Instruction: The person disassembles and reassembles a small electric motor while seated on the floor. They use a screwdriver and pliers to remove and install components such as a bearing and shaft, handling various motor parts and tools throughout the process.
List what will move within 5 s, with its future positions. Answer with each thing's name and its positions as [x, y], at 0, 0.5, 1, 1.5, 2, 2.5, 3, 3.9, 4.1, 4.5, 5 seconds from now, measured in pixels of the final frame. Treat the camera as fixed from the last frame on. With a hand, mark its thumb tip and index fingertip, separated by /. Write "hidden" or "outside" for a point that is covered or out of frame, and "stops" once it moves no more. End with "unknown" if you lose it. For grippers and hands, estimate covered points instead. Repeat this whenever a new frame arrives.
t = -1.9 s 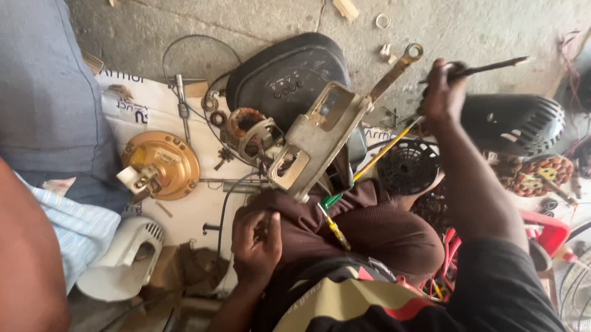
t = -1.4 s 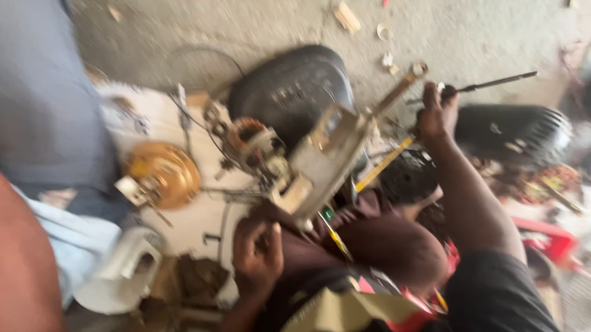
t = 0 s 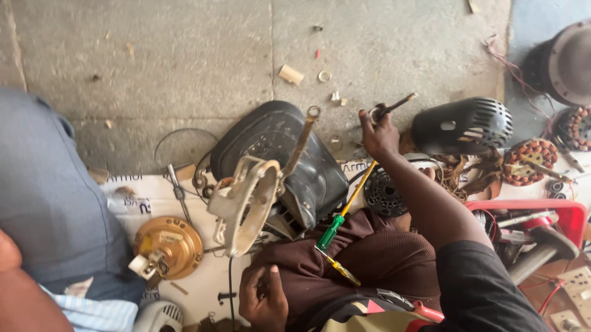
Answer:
small motor rotor with shaft: [380, 113] [451, 85] [395, 96] [411, 106] [394, 124] [381, 121] [377, 118] [473, 53] [387, 109] [384, 106] [452, 71]
left hand: [275, 268]/[266, 269] [274, 263]/[263, 265] [292, 254]/[284, 252] [285, 272]/[275, 269] [285, 272]/[275, 271] [286, 271]/[275, 270] [286, 269]/[276, 268] [280, 267]/[269, 264] stops
right hand: [364, 115]/[380, 110] [422, 75]/[431, 65] [385, 90]/[401, 90] [399, 96]/[411, 101] [380, 119]/[397, 114] [367, 112]/[389, 101] [370, 110]/[383, 102] [417, 68]/[443, 58] [362, 102]/[378, 89] [366, 108]/[384, 101] [424, 73]/[441, 60]

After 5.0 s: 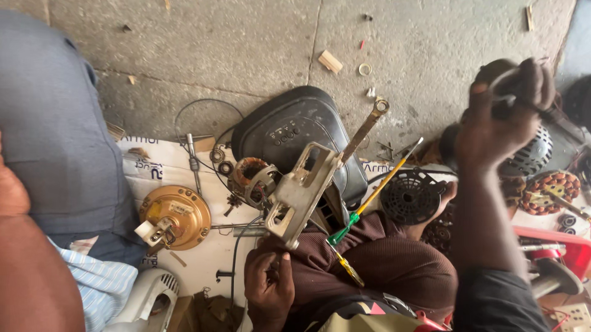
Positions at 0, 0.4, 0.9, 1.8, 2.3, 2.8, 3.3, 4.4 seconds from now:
small motor rotor with shaft: [506, 90] [415, 127] [427, 127] [458, 93] [480, 69] [415, 121] [418, 118] [409, 129]
left hand: [286, 258]/[275, 256] [287, 262]/[275, 262] [280, 265]/[265, 250] [275, 266]/[266, 258] [277, 264]/[266, 256] [280, 264]/[270, 262] [280, 265]/[269, 255] [282, 260]/[271, 259]
right hand: [474, 88]/[496, 76] [400, 122]/[411, 114] [414, 113]/[429, 104] [492, 81]/[502, 69] [464, 72]/[452, 77] [402, 114]/[408, 112] [404, 114]/[416, 104] [396, 123]/[410, 116]

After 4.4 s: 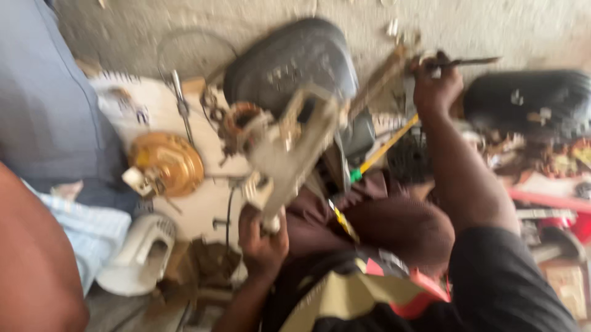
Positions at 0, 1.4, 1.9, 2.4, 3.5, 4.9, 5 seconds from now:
small motor rotor with shaft: [432, 65] outside outside [320, 324] [398, 304] [361, 311] outside
red-handled pliers: [414, 275] [413, 254] [458, 270] outside outside outside outside
left hand: [281, 209]/[269, 208] outside/[174, 322] outside outside/[349, 321] [427, 323]/[426, 309] [409, 329]/[392, 317] outside
right hand: [418, 58]/[436, 50] [427, 298]/[422, 284] [501, 298]/[506, 266] outside outside outside outside

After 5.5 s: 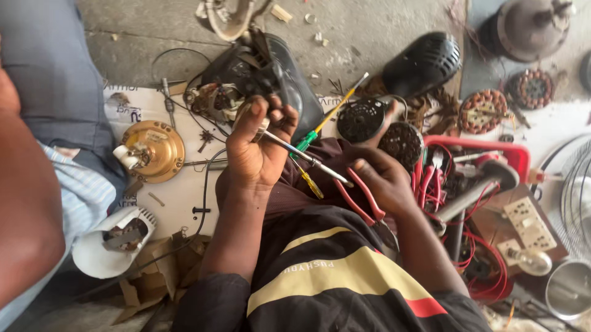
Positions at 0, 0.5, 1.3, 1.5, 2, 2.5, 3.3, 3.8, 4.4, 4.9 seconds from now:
small motor rotor with shaft: [257, 124] [224, 143] [227, 183] [227, 182] [223, 180] [220, 181] [214, 184] [217, 183] [254, 192] [262, 190]
long steel shaft: hidden hidden hidden hidden hidden hidden [502, 257] [506, 285] [505, 202] [418, 142]
wooden switchboard box with bulb: [517, 231] [517, 231] [517, 231] [517, 231] [517, 231] [521, 236] [537, 214] stops
left hand: [254, 105]/[260, 109] [233, 131]/[235, 124] [255, 191]/[243, 174] [253, 193]/[242, 173] [248, 194]/[237, 173] [246, 192]/[235, 171] [242, 196]/[229, 176] [240, 196]/[229, 173] [264, 207]/[253, 181] [274, 203]/[259, 178]
right hand: [355, 167]/[349, 158] [385, 189]/[381, 181] [494, 252]/[489, 244] [486, 255]/[481, 246] [485, 240]/[475, 233] [486, 230]/[473, 229] [527, 278]/[531, 276] [540, 306]/[538, 311] [573, 220]/[590, 209] [482, 140]/[480, 132]

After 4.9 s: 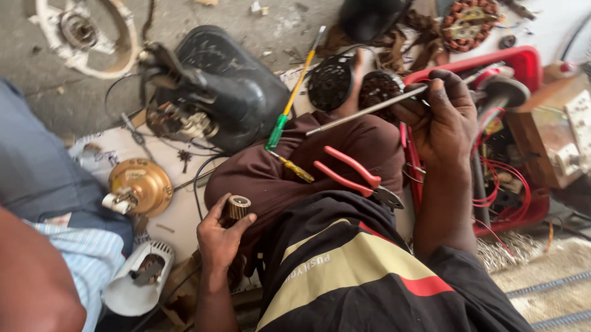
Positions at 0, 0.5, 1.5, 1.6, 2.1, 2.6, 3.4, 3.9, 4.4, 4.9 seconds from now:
small motor rotor with shaft: [237, 207] [226, 213] [209, 222] [208, 222] [230, 215] [236, 219] [231, 218] stops
long steel shaft: [374, 108] [361, 100] [342, 117] [343, 116] [341, 111] [347, 130] [308, 157] [312, 159] [295, 131] [302, 131]
left hand: [252, 216]/[231, 195] [242, 218]/[218, 200] [234, 216]/[214, 206] [233, 216]/[213, 207] [245, 217]/[222, 196] [249, 225]/[231, 202] [237, 180]/[244, 170] [255, 190]/[259, 180] [273, 194]/[284, 192] [282, 191]/[294, 189]
right hand: [442, 83]/[437, 75] [423, 77]/[420, 74] [396, 123]/[387, 108] [400, 123]/[392, 109] [365, 114]/[364, 106] [393, 132]/[386, 131] [370, 142]/[365, 134] [369, 127]/[365, 116] [301, 139]/[291, 128] [310, 133]/[299, 123]

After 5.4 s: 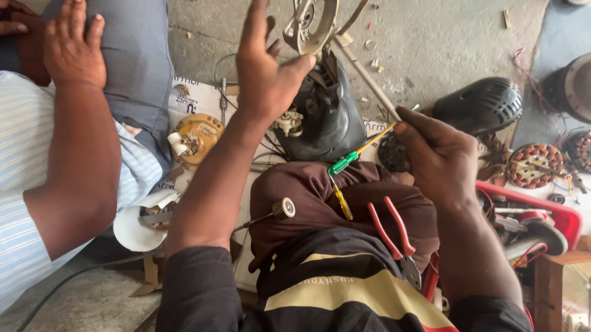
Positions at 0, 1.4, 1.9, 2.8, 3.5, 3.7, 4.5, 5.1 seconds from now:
long steel shaft: [369, 81] [349, 48] [340, 56] [340, 51] [334, 41] [332, 41] [321, 22] [322, 33]
metal motor end cover with link arm: [311, 23] [321, 18] [322, 18] [321, 18] [317, 14] [315, 15] [332, 23] [327, 24]
left hand: [306, 57]/outside [308, 38]/outside [311, 25]/outside [312, 26]/outside [309, 24]/outside [311, 27]/outside [323, 31]/[311, 4] [319, 31]/[306, 9]
right hand: [402, 127]/[403, 111] [375, 80]/[379, 68] [362, 91]/[360, 73] [366, 77]/[360, 68] [355, 56]/[349, 55] [355, 46]/[351, 46] [352, 56]/[340, 77] [357, 69]/[348, 96]

